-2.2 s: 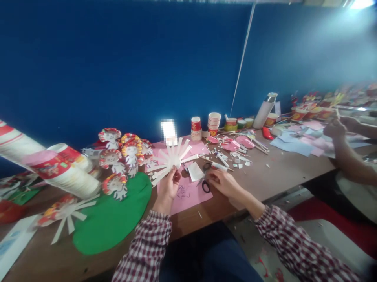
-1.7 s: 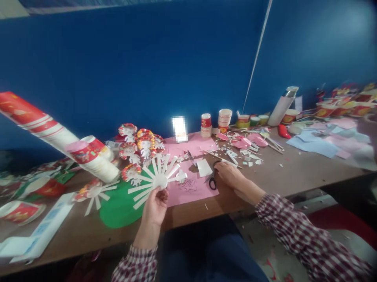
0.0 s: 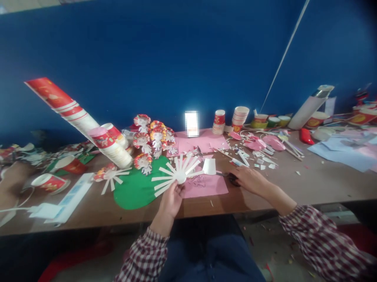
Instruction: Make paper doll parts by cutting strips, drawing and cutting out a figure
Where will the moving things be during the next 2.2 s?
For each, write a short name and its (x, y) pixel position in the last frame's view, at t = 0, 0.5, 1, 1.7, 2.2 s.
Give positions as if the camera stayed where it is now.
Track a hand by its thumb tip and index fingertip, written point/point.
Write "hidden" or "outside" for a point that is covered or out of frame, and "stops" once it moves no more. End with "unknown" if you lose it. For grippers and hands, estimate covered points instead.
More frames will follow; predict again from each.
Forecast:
paper cup cut into radial strips: (180, 177) (179, 178) (181, 183) (184, 174) (199, 173)
black-handled scissors: (229, 176) (234, 178) (239, 178) (228, 186) (215, 182)
left hand: (178, 181)/(178, 178) (177, 182)/(176, 180) (177, 181)/(177, 179) (177, 177)/(177, 176) (191, 176)/(191, 175)
right hand: (236, 180)/(230, 176) (244, 181)/(235, 178) (245, 184)/(237, 176) (226, 197)/(222, 186) (212, 182)/(213, 180)

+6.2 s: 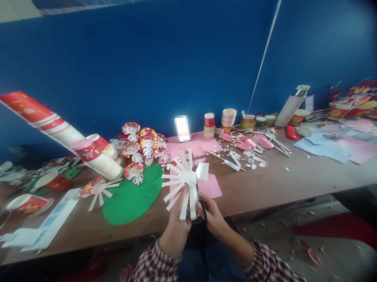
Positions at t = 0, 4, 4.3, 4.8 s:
paper cup cut into radial strips: (190, 179) hidden (197, 184) (197, 185)
right hand: (193, 207)/(191, 203) (200, 207)/(199, 204) stops

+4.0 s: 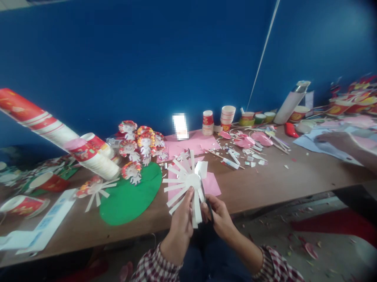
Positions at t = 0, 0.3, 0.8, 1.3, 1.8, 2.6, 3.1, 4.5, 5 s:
paper cup cut into radial strips: hidden (196, 183) (196, 184) (196, 185) (197, 188) (198, 189) (199, 192) stops
black-handled scissors: (206, 198) (207, 200) (207, 199) (208, 200) (210, 202) (211, 203) (213, 204) stops
right hand: (199, 206)/(198, 204) (200, 208)/(199, 205) (201, 207)/(199, 203) (203, 208)/(201, 207) (205, 210)/(202, 208) (206, 210)/(204, 209) (207, 213)/(205, 210) (209, 214)/(206, 211) (209, 215)/(207, 210)

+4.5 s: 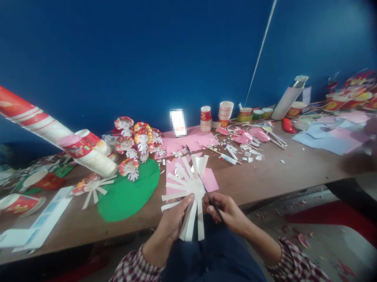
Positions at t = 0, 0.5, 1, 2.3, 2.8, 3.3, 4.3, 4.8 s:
paper cup cut into radial strips: (197, 189) (197, 189) (197, 189) (199, 190) (198, 190) (188, 184) (195, 193) (190, 193)
black-handled scissors: (210, 200) (211, 200) (211, 199) (212, 197) (212, 197) (216, 194) (217, 176) (218, 178)
left hand: (195, 195)/(197, 199) (195, 195)/(197, 198) (196, 194)/(196, 197) (198, 194)/(197, 198) (198, 194)/(198, 196) (185, 188)/(187, 193) (190, 199)/(189, 195) (190, 198)/(189, 195)
right hand: (206, 208)/(204, 205) (207, 209)/(205, 205) (208, 207)/(204, 204) (204, 206)/(210, 206) (204, 205)/(210, 206) (208, 207)/(210, 199) (205, 183)/(209, 174) (206, 186)/(207, 177)

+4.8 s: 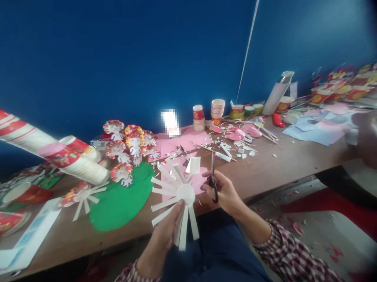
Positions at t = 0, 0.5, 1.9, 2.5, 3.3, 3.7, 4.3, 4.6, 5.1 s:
paper cup cut into radial strips: (186, 194) (176, 192) (179, 191) (183, 193) (184, 192) (184, 189) (185, 190) (187, 190) (182, 185)
black-handled scissors: (213, 177) (197, 193) (197, 194) (195, 191) (196, 191) (209, 185) (205, 183) (203, 187) (203, 191)
left hand: (186, 200)/(185, 197) (179, 197)/(182, 206) (180, 204)/(181, 206) (186, 207)/(187, 206) (186, 206)/(187, 208) (184, 196)/(185, 197) (185, 195)/(187, 194) (188, 195)/(190, 193) (180, 192)/(180, 190)
right hand: (201, 187)/(202, 177) (204, 201)/(192, 190) (203, 200)/(193, 192) (202, 196)/(193, 189) (206, 192)/(198, 189) (200, 190)/(200, 184) (194, 195)/(195, 186) (192, 197)/(195, 188) (196, 206)/(197, 198)

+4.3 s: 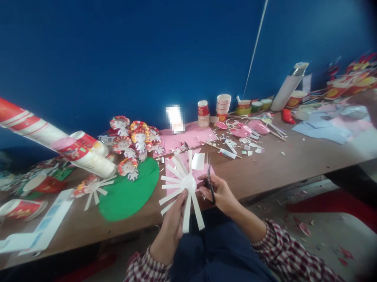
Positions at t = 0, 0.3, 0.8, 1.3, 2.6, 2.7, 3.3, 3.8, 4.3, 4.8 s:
paper cup cut into radial strips: (188, 185) (191, 185) (186, 181) (181, 178) (193, 183) (198, 179) (198, 186) (199, 186) (198, 190) (197, 188)
black-handled scissors: (209, 179) (207, 183) (207, 187) (208, 207) (211, 186) (215, 175) (209, 176) (210, 175) (208, 176) (207, 175)
left hand: (189, 190)/(190, 189) (191, 191)/(193, 188) (184, 187)/(184, 186) (174, 181)/(174, 182) (177, 181)/(193, 189) (176, 183)/(190, 189) (190, 184)/(176, 168) (196, 203)/(189, 184) (192, 202)/(193, 195) (196, 187)/(194, 188)
right hand: (197, 190)/(199, 182) (195, 192)/(198, 184) (200, 201)/(201, 194) (209, 223)/(205, 219) (212, 185)/(202, 178) (211, 179)/(207, 169) (204, 183)/(201, 169) (205, 182)/(202, 169) (204, 185)/(199, 169) (201, 184)/(199, 172)

